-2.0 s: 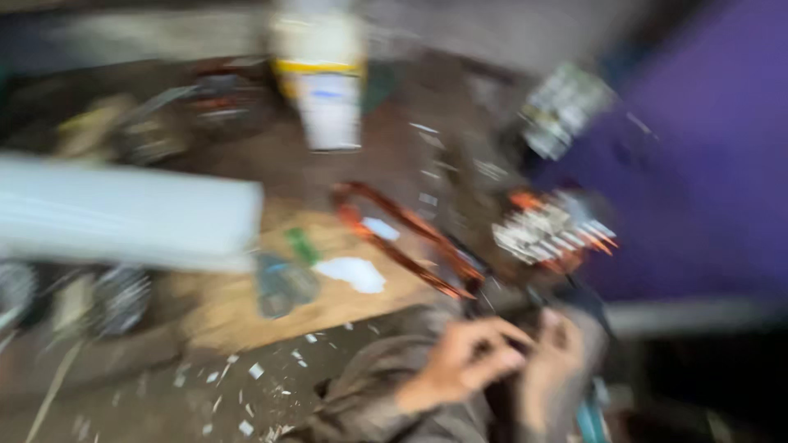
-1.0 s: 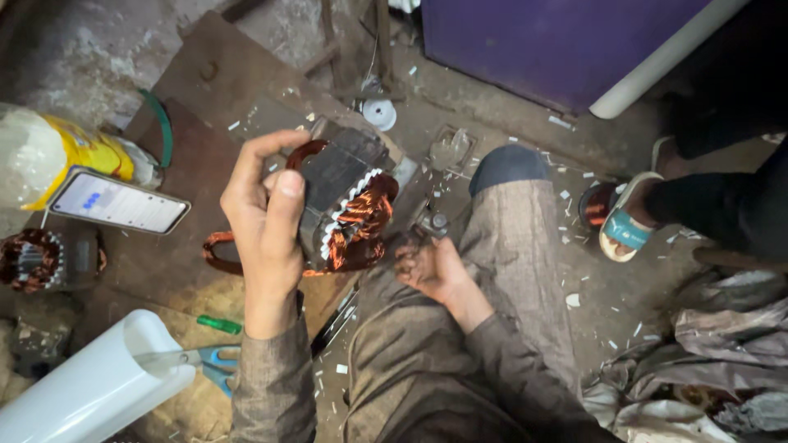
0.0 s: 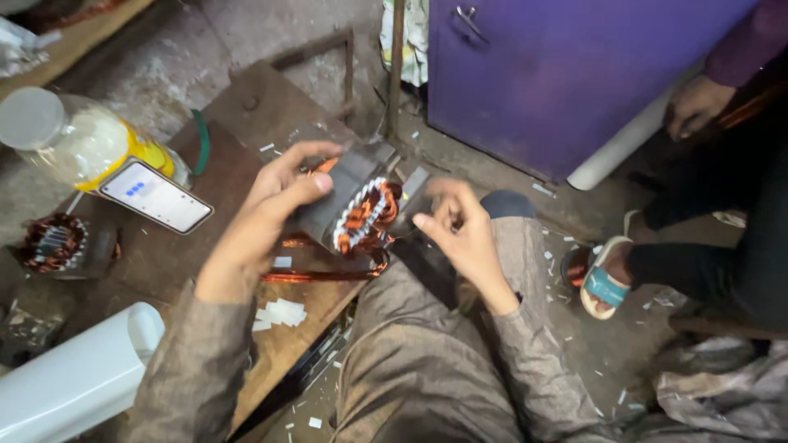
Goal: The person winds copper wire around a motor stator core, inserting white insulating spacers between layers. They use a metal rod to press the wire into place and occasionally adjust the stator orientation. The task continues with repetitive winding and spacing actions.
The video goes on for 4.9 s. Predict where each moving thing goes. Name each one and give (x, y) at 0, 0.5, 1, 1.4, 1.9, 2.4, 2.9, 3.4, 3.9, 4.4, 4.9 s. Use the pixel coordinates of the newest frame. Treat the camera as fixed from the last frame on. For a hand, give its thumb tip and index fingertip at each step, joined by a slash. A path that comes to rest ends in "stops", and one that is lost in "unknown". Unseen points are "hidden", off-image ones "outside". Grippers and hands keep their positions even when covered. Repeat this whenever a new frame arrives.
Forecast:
motor stator with copper windings: (348, 203) (327, 206) (363, 197) (357, 192) (368, 192) (381, 175) (361, 173) (360, 192) stops
green-handled screwdriver: (203, 317) (203, 317) (203, 317) (203, 317) (203, 317) (203, 317) (203, 317) (266, 348) (368, 323) (490, 293) (483, 298)
metal vise handle: (437, 217) (432, 252) (435, 251) (439, 247) (445, 242) (421, 261) stops
left hand: (322, 180)/(337, 152) (245, 192)/(287, 163) (322, 203)/(315, 177) (307, 189)/(311, 167) (335, 177)/(328, 152) (366, 158)/(362, 135) (386, 201)/(341, 154) (345, 313)/(333, 304) (388, 331)/(379, 322) (381, 252)/(329, 175) (370, 259)/(343, 188)
right hand: (418, 220)/(428, 197) (408, 301)/(404, 293) (423, 268)/(450, 241) (442, 276)/(428, 254) (451, 238)/(452, 221) (441, 249)/(406, 268) (335, 343)/(323, 326) (272, 342)/(270, 318) (365, 375)/(363, 352) (529, 332)/(521, 306) (526, 338)/(506, 306)

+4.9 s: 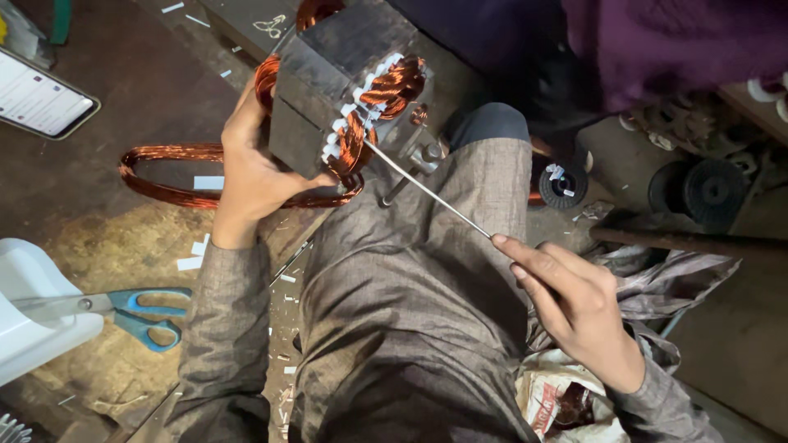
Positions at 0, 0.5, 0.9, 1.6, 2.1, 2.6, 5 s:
green-handled screwdriver: (480, 230) (486, 233) (485, 229) (423, 190) (517, 226) (511, 210) (456, 188)
left hand: (341, 180)/(297, 76) (341, 178)/(291, 77) (342, 182)/(289, 84) (332, 170)/(241, 109) (385, 173)/(293, 84) (375, 146)/(318, 64) (229, 15)/(239, 17)
right hand: (519, 271)/(503, 238) (524, 275)/(509, 240) (521, 274)/(508, 239) (436, 222)/(431, 194) (541, 266)/(539, 233) (545, 249)/(542, 218) (474, 226)/(476, 205)

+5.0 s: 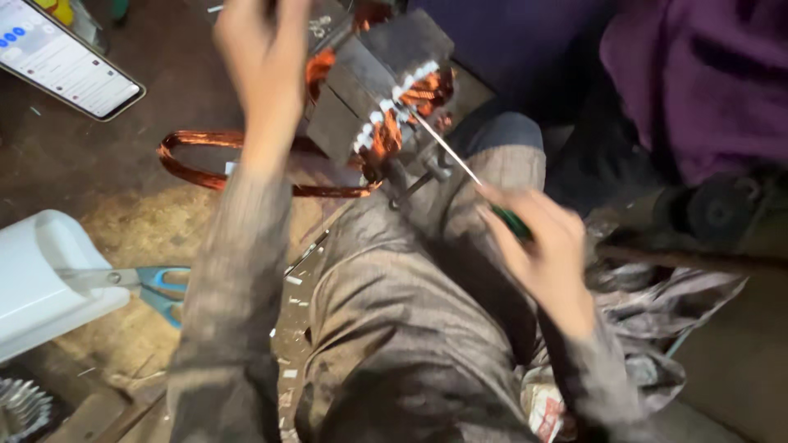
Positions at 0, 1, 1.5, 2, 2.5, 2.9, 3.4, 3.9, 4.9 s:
green-handled screwdriver: (475, 181) (232, 257) stops
copper wire coil: (268, 164) (268, 164) (268, 164) (268, 164) (251, 165) (277, 135) (321, 103) (220, 248) (490, 256)
left hand: (286, 8)/(292, 12) (205, 279)/(200, 293) (205, 259)/(194, 282) (207, 255)/(199, 274) (207, 251)/(202, 272) (208, 249)/(202, 269) (205, 247)/(196, 265) (365, 311)/(364, 278) (378, 242)/(373, 279)
right hand: (491, 217)/(495, 197) (408, 227)/(417, 224) (503, 99)/(519, 98) (356, 244)/(357, 229) (340, 200)/(342, 185) (342, 168)/(351, 162) (365, 202)/(379, 192) (365, 287)/(368, 269) (428, 282)/(438, 255)

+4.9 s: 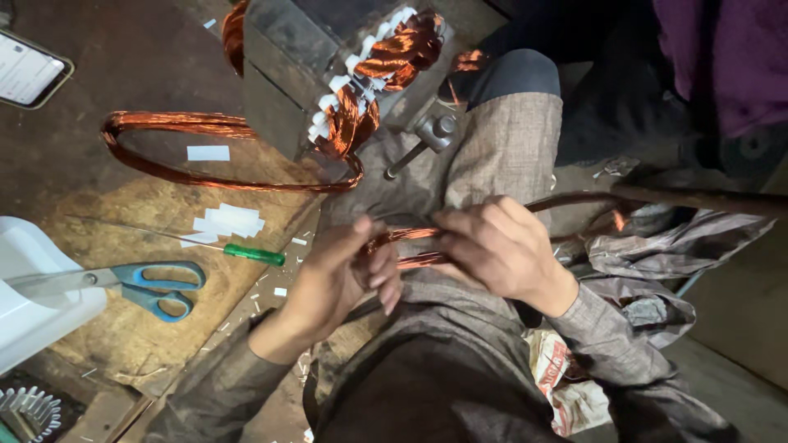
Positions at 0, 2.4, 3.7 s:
copper wire coil: (499, 234) (446, 156) (496, 171)
right hand: (429, 264)/(440, 234) (393, 194)/(390, 173) (390, 252)/(393, 236)

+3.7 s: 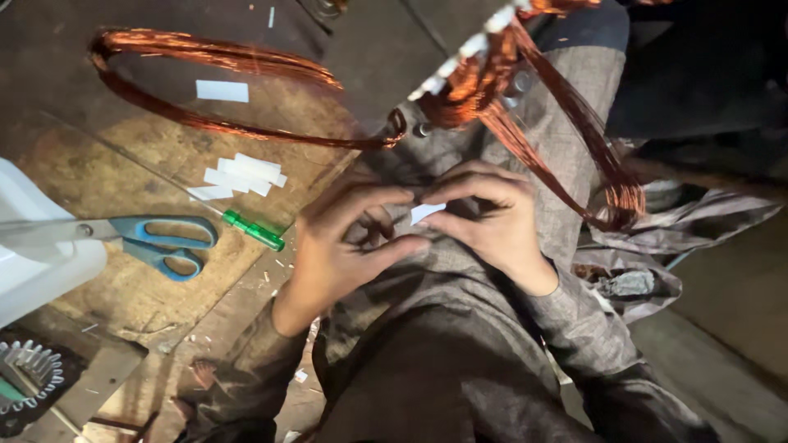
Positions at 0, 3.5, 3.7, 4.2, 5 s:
copper wire coil: (560, 135) (457, 96) (511, 112) (478, 79) (462, 73)
left hand: (420, 243)/(409, 200) outside outside outside outside
right hand: (426, 217)/(432, 199) (489, 88)/(512, 42) (437, 150)/(475, 72) (451, 109)/(478, 86) (448, 80)/(470, 74)

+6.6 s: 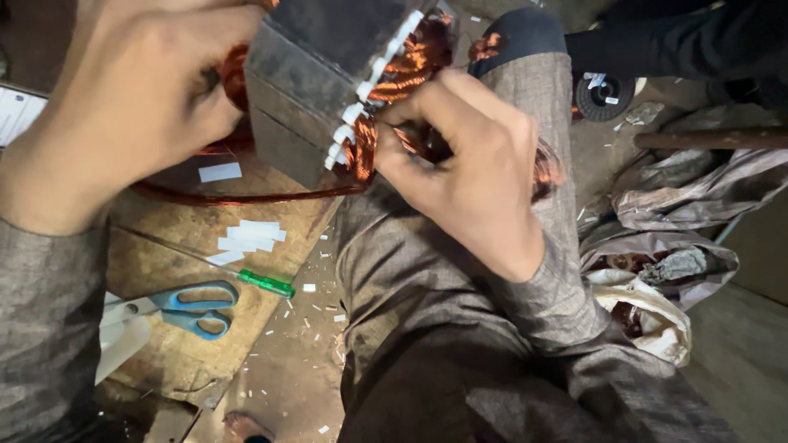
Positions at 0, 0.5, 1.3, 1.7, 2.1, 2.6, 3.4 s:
copper wire coil: (400, 127) (464, 152) stops
white insulating spacer: hidden hidden (321, 244) (397, 229) (412, 248) (387, 128) (395, 128)
left hand: (232, 86)/(244, 52) (242, 124)/(234, 72) (306, 252)/(281, 226) (398, 233)/(392, 224) (412, 259)/(398, 240) (289, 203)/(194, 81) (311, 178)/(291, 52)
right hand: (386, 129)/(395, 117) (315, 250)/(305, 232) (348, 236)/(341, 228) (410, 235)/(407, 216) (418, 247)/(420, 233) (411, 145)/(429, 136) (390, 129)/(403, 120)

